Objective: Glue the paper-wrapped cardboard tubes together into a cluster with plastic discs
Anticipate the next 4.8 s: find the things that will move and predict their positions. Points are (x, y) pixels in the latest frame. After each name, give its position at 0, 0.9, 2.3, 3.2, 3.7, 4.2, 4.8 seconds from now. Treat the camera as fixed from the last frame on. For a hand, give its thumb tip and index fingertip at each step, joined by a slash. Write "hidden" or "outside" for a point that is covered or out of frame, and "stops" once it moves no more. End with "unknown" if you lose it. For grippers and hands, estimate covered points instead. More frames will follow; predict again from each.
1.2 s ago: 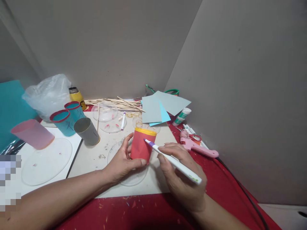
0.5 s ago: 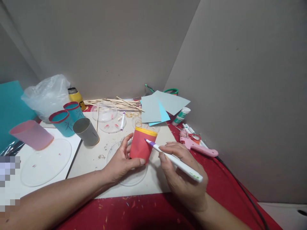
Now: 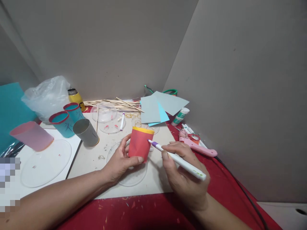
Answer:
white marker with purple collar: (177, 159) (168, 159) (167, 161) (168, 160) (174, 162) (164, 164) (164, 166)
right hand: (162, 153)/(162, 151) (159, 156)/(156, 151) (157, 157)/(153, 153) (158, 156)/(155, 152) (162, 157)/(159, 154) (155, 160)/(150, 158) (155, 161)/(150, 160)

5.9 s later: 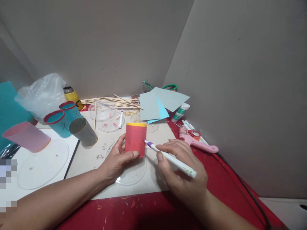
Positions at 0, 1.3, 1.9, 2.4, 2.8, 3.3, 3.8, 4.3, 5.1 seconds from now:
red paper-wrapped tube with yellow rim: (136, 139) (137, 140) (136, 141) (136, 141) (136, 140) (136, 139) (136, 138) (147, 147) (148, 146)
white marker with purple collar: (171, 158) (172, 157) (167, 162) (162, 162) (166, 161) (170, 159) (179, 155) (175, 138) (177, 140)
left hand: (140, 151)/(136, 134) (141, 151)/(136, 136) (140, 152)/(135, 136) (141, 152)/(137, 136) (140, 152)/(136, 135) (139, 150)/(136, 135) (137, 147)/(135, 138) (136, 149)/(144, 146) (135, 143)/(138, 140)
right hand: (160, 153)/(156, 152) (159, 153)/(158, 153) (156, 156)/(153, 157) (154, 158)/(148, 157) (156, 156)/(152, 156) (160, 153)/(156, 155) (168, 149)/(164, 149) (167, 136)/(161, 126) (168, 138)/(163, 130)

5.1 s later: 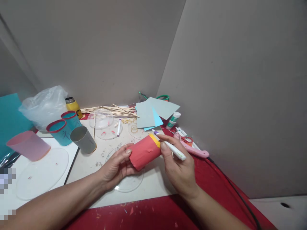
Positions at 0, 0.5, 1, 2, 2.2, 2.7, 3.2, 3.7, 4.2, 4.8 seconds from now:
red paper-wrapped tube with yellow rim: (144, 152) (150, 153) (146, 151) (140, 147) stops
white marker with purple collar: (169, 145) (174, 146) (183, 142) (176, 159) (175, 158) (173, 157) (171, 156) (172, 159) (163, 162) (171, 158)
left hand: (133, 149)/(136, 146) (140, 160)/(134, 144) (139, 161)/(134, 144) (136, 160)/(135, 142) stops
right hand: (161, 144)/(157, 137) (164, 144)/(161, 138) (171, 145)/(171, 134) (161, 154)/(161, 150) (160, 153)/(159, 150) (160, 153)/(159, 149) (159, 152)/(158, 150) (159, 154)/(157, 152) (153, 157)/(150, 155) (159, 152)/(157, 150)

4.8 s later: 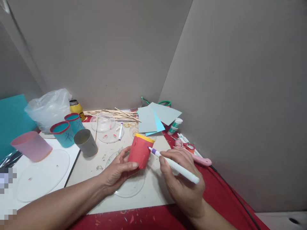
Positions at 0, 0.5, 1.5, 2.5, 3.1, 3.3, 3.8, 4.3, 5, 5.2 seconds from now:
red paper-wrapped tube with yellow rim: (141, 151) (141, 151) (141, 151) (140, 149) (148, 155) (150, 158) (151, 166) (143, 154) stops
white marker with purple collar: (174, 165) (164, 171) (169, 170) (167, 175) (186, 151) (180, 152) (174, 155) (192, 164) (166, 165) (167, 165)
left hand: (139, 165)/(135, 148) (139, 165)/(135, 148) (138, 163)/(136, 149) (138, 162)/(135, 148) (139, 165)/(140, 154) (140, 168)/(142, 156) (148, 187)/(142, 152) (143, 172)/(138, 147) (142, 170)/(132, 145) (141, 169)/(132, 145)
right hand: (161, 158)/(160, 156) (154, 164)/(150, 165) (157, 164)/(154, 165) (155, 167)/(152, 170) (174, 147)/(174, 135) (168, 147)/(165, 139) (163, 153)/(160, 142) (173, 157)/(172, 145) (156, 160)/(152, 157) (157, 161)/(152, 157)

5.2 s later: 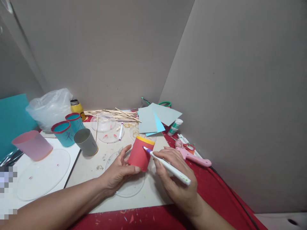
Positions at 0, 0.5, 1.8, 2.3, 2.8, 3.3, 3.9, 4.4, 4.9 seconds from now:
white marker with purple collar: (167, 165) (173, 164) (174, 165) (164, 167) (170, 165) (164, 166) (168, 173) (159, 170) (160, 170)
right hand: (157, 161)/(152, 157) (162, 159)/(158, 156) (162, 160)/(160, 158) (155, 163)/(151, 160) (159, 160)/(157, 159) (155, 162)/(152, 159) (157, 167)/(153, 164) (152, 166)/(147, 165) (152, 166)/(148, 164)

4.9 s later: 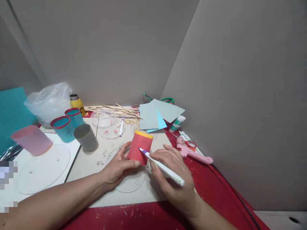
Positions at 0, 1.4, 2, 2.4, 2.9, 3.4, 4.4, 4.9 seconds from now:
white marker with purple collar: (162, 167) (174, 163) (172, 161) (171, 165) (164, 166) (163, 170) (175, 165) (168, 165)
left hand: (141, 163)/(135, 143) (137, 157)/(135, 142) (137, 158)/(137, 144) (138, 158)/(136, 144) (141, 162)/(135, 143) stops
right hand: (154, 162)/(149, 161) (162, 158)/(160, 157) (161, 157)/(159, 156) (160, 160)/(158, 162) (155, 162)/(151, 160) (155, 165)/(149, 165) (162, 160)/(160, 162) (157, 159)/(155, 160)

